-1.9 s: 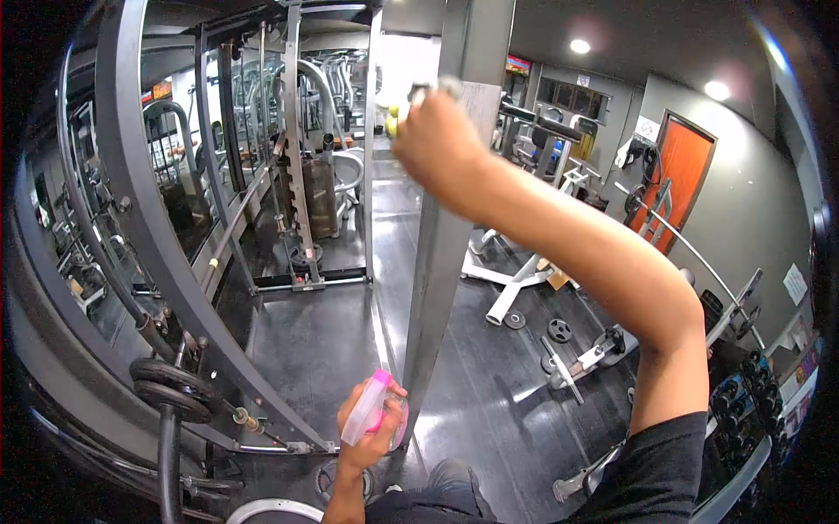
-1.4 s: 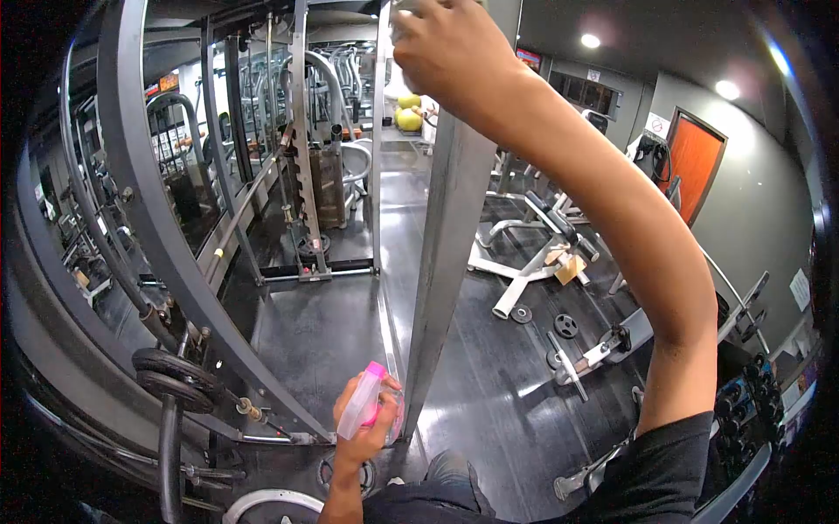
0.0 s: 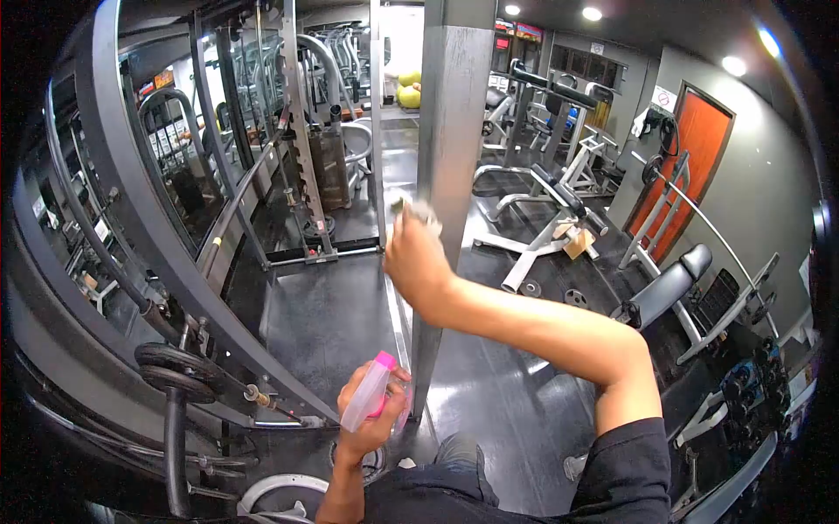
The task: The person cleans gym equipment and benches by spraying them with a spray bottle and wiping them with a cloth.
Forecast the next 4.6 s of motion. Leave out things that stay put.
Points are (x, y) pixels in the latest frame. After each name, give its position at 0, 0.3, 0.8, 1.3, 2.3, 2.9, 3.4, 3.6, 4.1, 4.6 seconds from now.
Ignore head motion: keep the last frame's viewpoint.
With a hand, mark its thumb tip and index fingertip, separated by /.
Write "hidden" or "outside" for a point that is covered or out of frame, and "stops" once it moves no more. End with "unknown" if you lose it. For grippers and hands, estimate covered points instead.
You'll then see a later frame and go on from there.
off-white cleaning cloth: (417, 214) (359, 192) (451, 140) (462, 295) (460, 307) (439, 236) (446, 360) (475, 310) (436, 319) (494, 230)
right hand: (409, 255)/(409, 237) (394, 180)/(354, 174) (446, 188)/(428, 156) (468, 313)/(465, 287) (455, 327)/(463, 300) (427, 274)/(422, 251) (442, 372)/(447, 351) (464, 329)/(487, 303) (433, 349)/(428, 322) (465, 269)/(488, 226)

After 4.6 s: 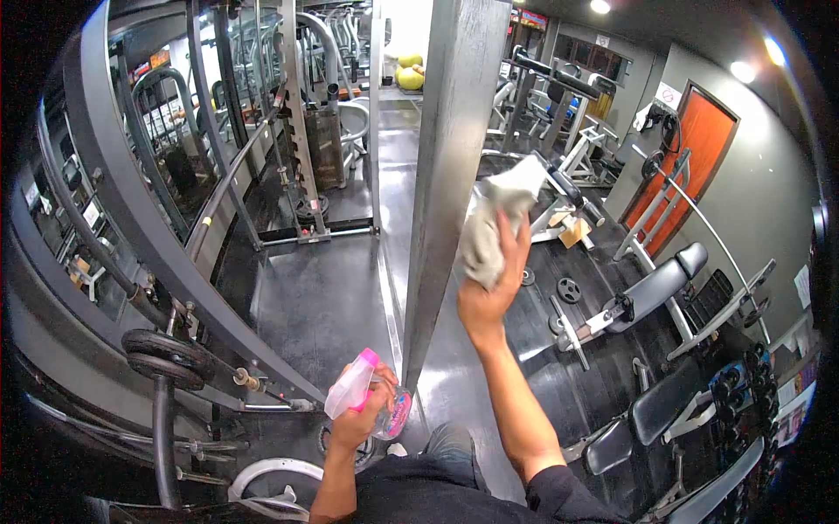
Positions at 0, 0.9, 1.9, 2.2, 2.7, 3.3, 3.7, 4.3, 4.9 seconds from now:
clear spray bottle with pink nozzle: (367, 392) (361, 383) (339, 330) (336, 300) (296, 268) (262, 248) (250, 266) (277, 296) (286, 283)
off-white cleaning cloth: (498, 216) (471, 231) (456, 73) outside outside (407, 16) (410, 8) outside (420, 15)
left hand: (385, 390)/(380, 366) (380, 378)/(371, 358) (373, 322)/(362, 295) (378, 296)/(364, 264) (335, 265)/(333, 216) (297, 248)/(292, 204) (278, 258)/(275, 222) (312, 297)/(306, 260) (308, 277)/(306, 240)
right hand: (465, 255)/(493, 211) (453, 269)/(468, 233) (477, 90)/(461, 62) unknown

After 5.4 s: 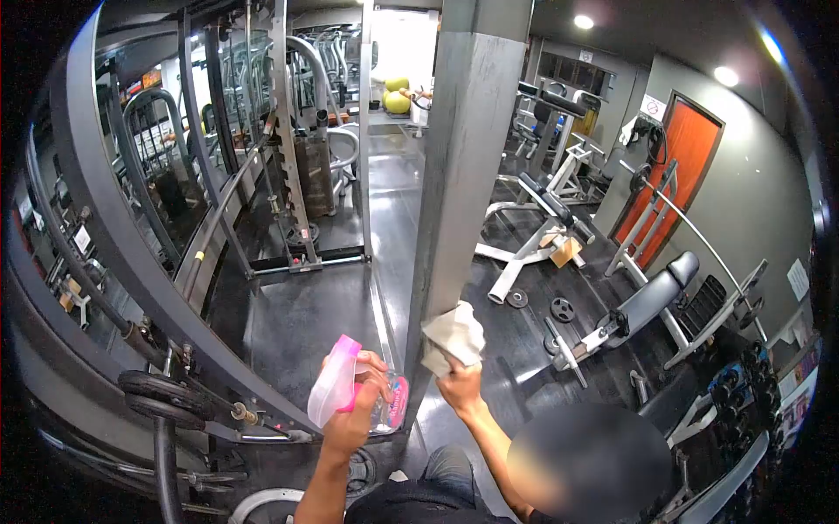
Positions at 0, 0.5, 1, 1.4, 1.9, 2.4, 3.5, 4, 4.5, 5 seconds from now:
clear spray bottle with pink nozzle: (353, 385) (352, 404) (351, 393) (350, 392) (384, 394) (407, 390) (495, 396) (491, 317) (470, 264) (438, 207)
off-white cleaning cloth: (452, 337) (464, 333) (461, 220) (469, 266) (467, 206) (462, 303) (508, 367) (528, 315) (500, 275) (478, 234)
left hand: (375, 382)/(365, 357) (371, 398)/(365, 375) (369, 390)/(361, 365) (369, 387)/(357, 365) (400, 383)/(395, 373) (423, 377)/(414, 368) (508, 390)/(501, 377) (504, 314)/(496, 304) (478, 264)/(472, 256) (438, 204)/(433, 200)
right hand: (439, 361)/(436, 344) (490, 340)/(469, 318) (422, 235)/(478, 197) (471, 295)/(472, 256) (467, 242)/(464, 197) (451, 322)/(455, 295) (507, 369)/(507, 358) (543, 306)/(524, 308) (512, 272)/(495, 274) (485, 231)/(474, 236)

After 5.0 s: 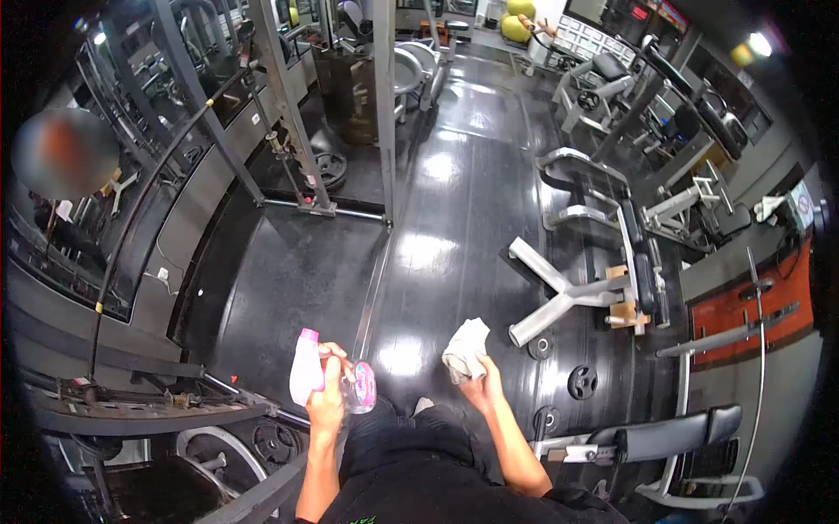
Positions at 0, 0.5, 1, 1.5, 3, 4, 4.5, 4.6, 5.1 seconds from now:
clear spray bottle with pink nozzle: (325, 372) (299, 181) (290, 138) (300, 131) (310, 76) (324, 70) (330, 71) stops
off-white cleaning cloth: (465, 348) (447, 276) (400, 235) (387, 164) outside (381, 45) outside outside (389, 8)
left hand: (335, 359)/(327, 349) (317, 168)/(311, 168) (308, 131)/(303, 127) (317, 127)/(315, 122) (320, 77)/(322, 71) (334, 71)/(335, 68) (341, 71)/(341, 69) (339, 68)/(344, 71) (340, 63)/(344, 64)
right hand: (478, 353)/(460, 345) (460, 278)/(446, 271) (408, 234)/(398, 232) (380, 165)/(395, 161) (382, 9)/outside (379, 55)/(378, 41) outside (386, 2)/outside (389, 20)/(384, 4)

